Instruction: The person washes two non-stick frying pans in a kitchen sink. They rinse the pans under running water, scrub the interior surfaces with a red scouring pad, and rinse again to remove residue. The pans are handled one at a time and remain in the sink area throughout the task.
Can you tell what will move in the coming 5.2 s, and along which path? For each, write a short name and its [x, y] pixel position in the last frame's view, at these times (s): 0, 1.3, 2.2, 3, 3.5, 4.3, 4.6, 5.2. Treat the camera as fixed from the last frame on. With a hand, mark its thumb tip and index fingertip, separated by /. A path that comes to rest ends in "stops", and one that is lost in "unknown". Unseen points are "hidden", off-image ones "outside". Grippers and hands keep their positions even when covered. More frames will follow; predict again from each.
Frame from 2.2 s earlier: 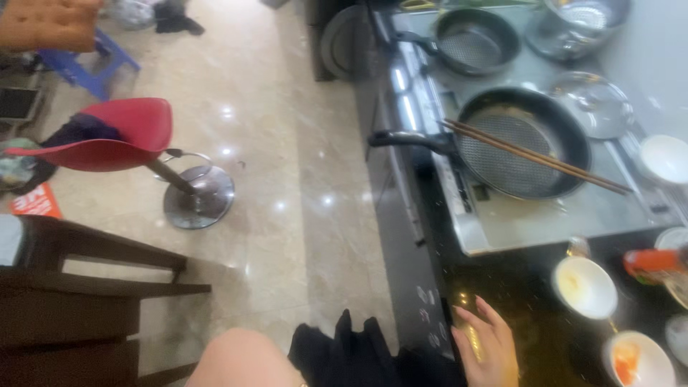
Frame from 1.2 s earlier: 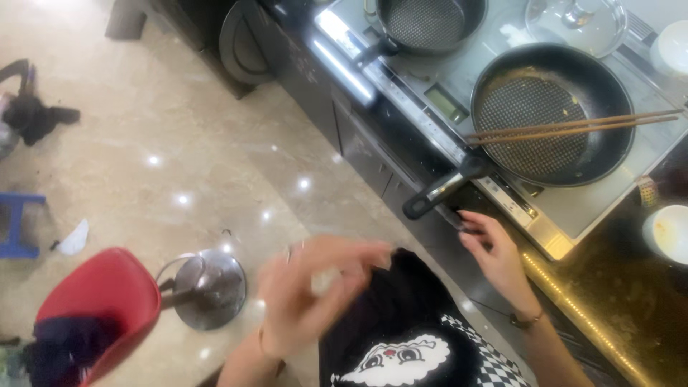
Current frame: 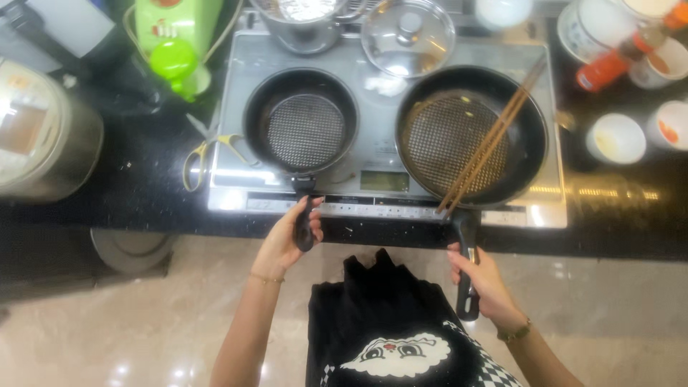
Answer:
small black frying pan: [301, 121] [445, 127] [683, 242] outside outside outside outside outside
large black frying pan: [471, 137] [600, 164] outside outside outside outside outside outside
pair of long wooden chopsticks: [492, 137] [650, 155] outside outside outside hidden hidden hidden
left hand: [302, 199]/[317, 202] [375, 227]/[366, 240] [516, 276]/[501, 278] [591, 294]/[565, 291] [631, 284]/[602, 279] outside/[665, 242] outside outside
right hand: [452, 255]/[450, 250] [536, 316]/[535, 318] outside outside outside outside outside outside

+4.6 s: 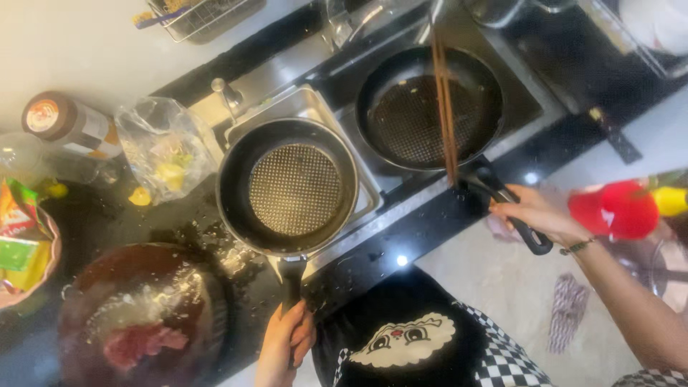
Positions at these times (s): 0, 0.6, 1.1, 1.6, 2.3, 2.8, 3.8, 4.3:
small black frying pan: [287, 187] [306, 194] [311, 190] [370, 129] [381, 112] [385, 105] [387, 103] [372, 102]
large black frying pan: [429, 108] [418, 107] [402, 116] [431, 106] [378, 114] stops
pair of long wooden chopsticks: [444, 102] [413, 105] [379, 97] hidden hidden hidden hidden hidden
left hand: [300, 302]/[300, 314] [344, 299]/[345, 312] [353, 289]/[353, 301] [387, 226]/[379, 236] [383, 196]/[385, 219] [380, 188]/[387, 207] [381, 183]/[387, 202] [378, 185]/[381, 203]
right hand: [492, 208]/[492, 207] [503, 154]/[508, 157] [495, 136]/[500, 134] [489, 121]/[501, 123] [453, 75]/[448, 64] [411, 4]/outside [419, 16]/[408, 3] outside

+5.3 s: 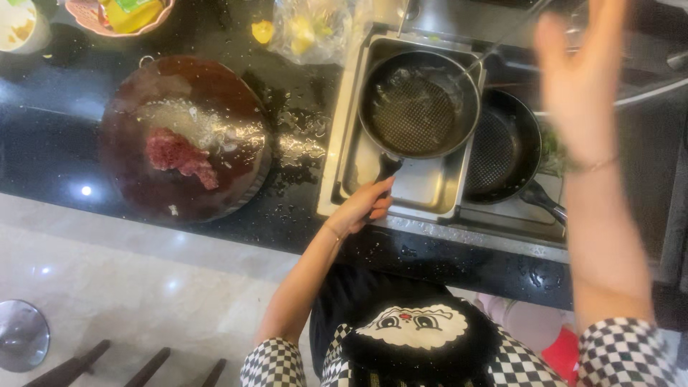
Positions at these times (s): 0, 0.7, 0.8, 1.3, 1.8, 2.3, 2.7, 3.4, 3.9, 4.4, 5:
small black frying pan: [419, 104] [423, 103] [423, 103] [423, 104] [424, 102] [433, 104] [453, 97] [450, 104] [453, 101] [467, 97] [450, 96]
red scouring pad: [179, 156] [179, 156] [179, 156] [179, 156] [179, 156] [179, 156] [179, 156] [179, 156] [179, 156] [179, 156] [287, 124]
round metal drain cover: hidden hidden hidden hidden hidden [417, 196] [437, 180] stops
left hand: [392, 178]/[382, 194] [396, 175]/[388, 189] [397, 173]/[387, 189] [400, 169]/[392, 183] [398, 170]/[394, 186] [407, 183]/[391, 190] [419, 182]/[404, 176] [412, 183]/[400, 179] [417, 184]/[405, 181] [434, 174]/[420, 176] [420, 172]/[411, 177]
right hand: [548, 39]/outside [392, 170]/[391, 165] [394, 174]/[394, 177] [393, 173]/[396, 162] [391, 196]/[403, 186] [413, 179]/[418, 169] [227, 189]/[195, 162] [662, 44]/[652, 56] [629, 61]/[630, 66] [336, 144]/[317, 120] [314, 135]/[312, 129]

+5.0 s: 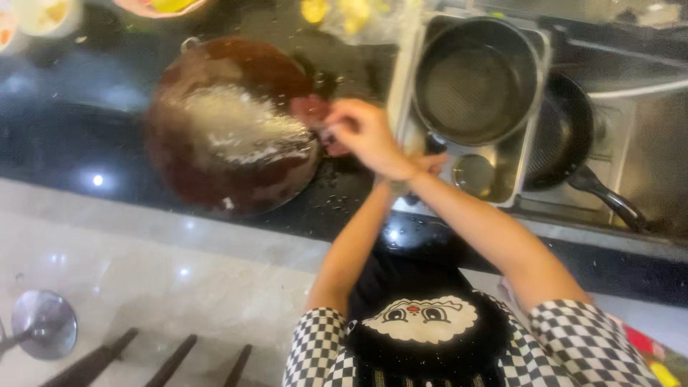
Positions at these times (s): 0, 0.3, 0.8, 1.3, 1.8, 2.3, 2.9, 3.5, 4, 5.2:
small black frying pan: [475, 81] [451, 88] [468, 81] [530, 78] [518, 79] [454, 94] [446, 92] [448, 92] [450, 91] [439, 85]
red scouring pad: [317, 120] [518, 101] [605, 162] [598, 168] [582, 164] [485, 106] [445, 119] [472, 71] [429, 66] [423, 115]
left hand: [440, 162]/[431, 168] [419, 165]/[409, 169] [432, 176]/[425, 180] [461, 174]/[447, 169] [455, 170]/[440, 168] [416, 177]/[411, 178] [413, 168]/[407, 179] [418, 171]/[411, 177] [414, 173]/[403, 173] [406, 164]/[389, 161]
right hand: [336, 127]/[334, 120] [522, 119]/[533, 107] [602, 181]/[616, 176] [595, 185]/[606, 179] [579, 180]/[589, 174] [482, 111]/[486, 107] [449, 139]/[438, 129] [468, 89]/[473, 87] [433, 95]/[427, 84] [427, 141]/[420, 138]

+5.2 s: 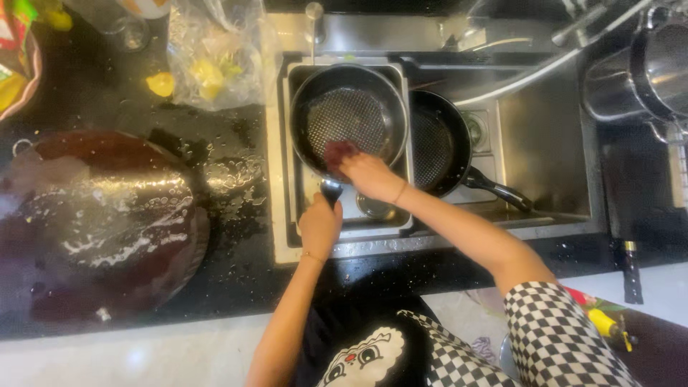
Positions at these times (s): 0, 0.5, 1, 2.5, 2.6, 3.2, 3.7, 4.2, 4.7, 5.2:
red scouring pad: [341, 156] [372, 130] [354, 95] [307, 137] [314, 150] [313, 117] [384, 130] [330, 102] [334, 146] [375, 105]
right hand: [355, 174]/[347, 172] [355, 167]/[371, 143] [342, 131]/[355, 103] [299, 160]/[305, 140] [319, 186]/[317, 159] [315, 152]/[320, 141] [373, 166]/[402, 158] [328, 141]/[332, 113] [337, 174]/[332, 157] [361, 150]/[370, 115]

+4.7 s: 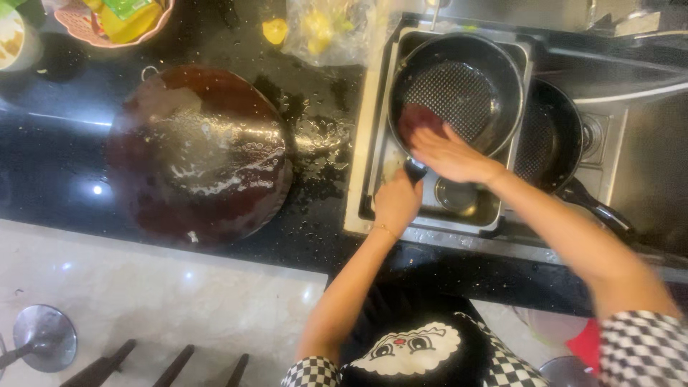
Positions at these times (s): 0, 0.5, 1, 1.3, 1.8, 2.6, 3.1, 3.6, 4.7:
red scouring pad: [420, 124] [479, 88] [455, 62] [464, 109] [470, 66] [446, 119] [425, 119] [493, 75] [441, 60]
right hand: [417, 153]/[414, 134] [450, 133]/[468, 98] [429, 103]/[446, 70] [447, 148]/[457, 121] [445, 104]/[460, 74] [469, 118]/[461, 100] [442, 146]/[410, 132] [484, 106]/[485, 82] [417, 93]/[434, 60]

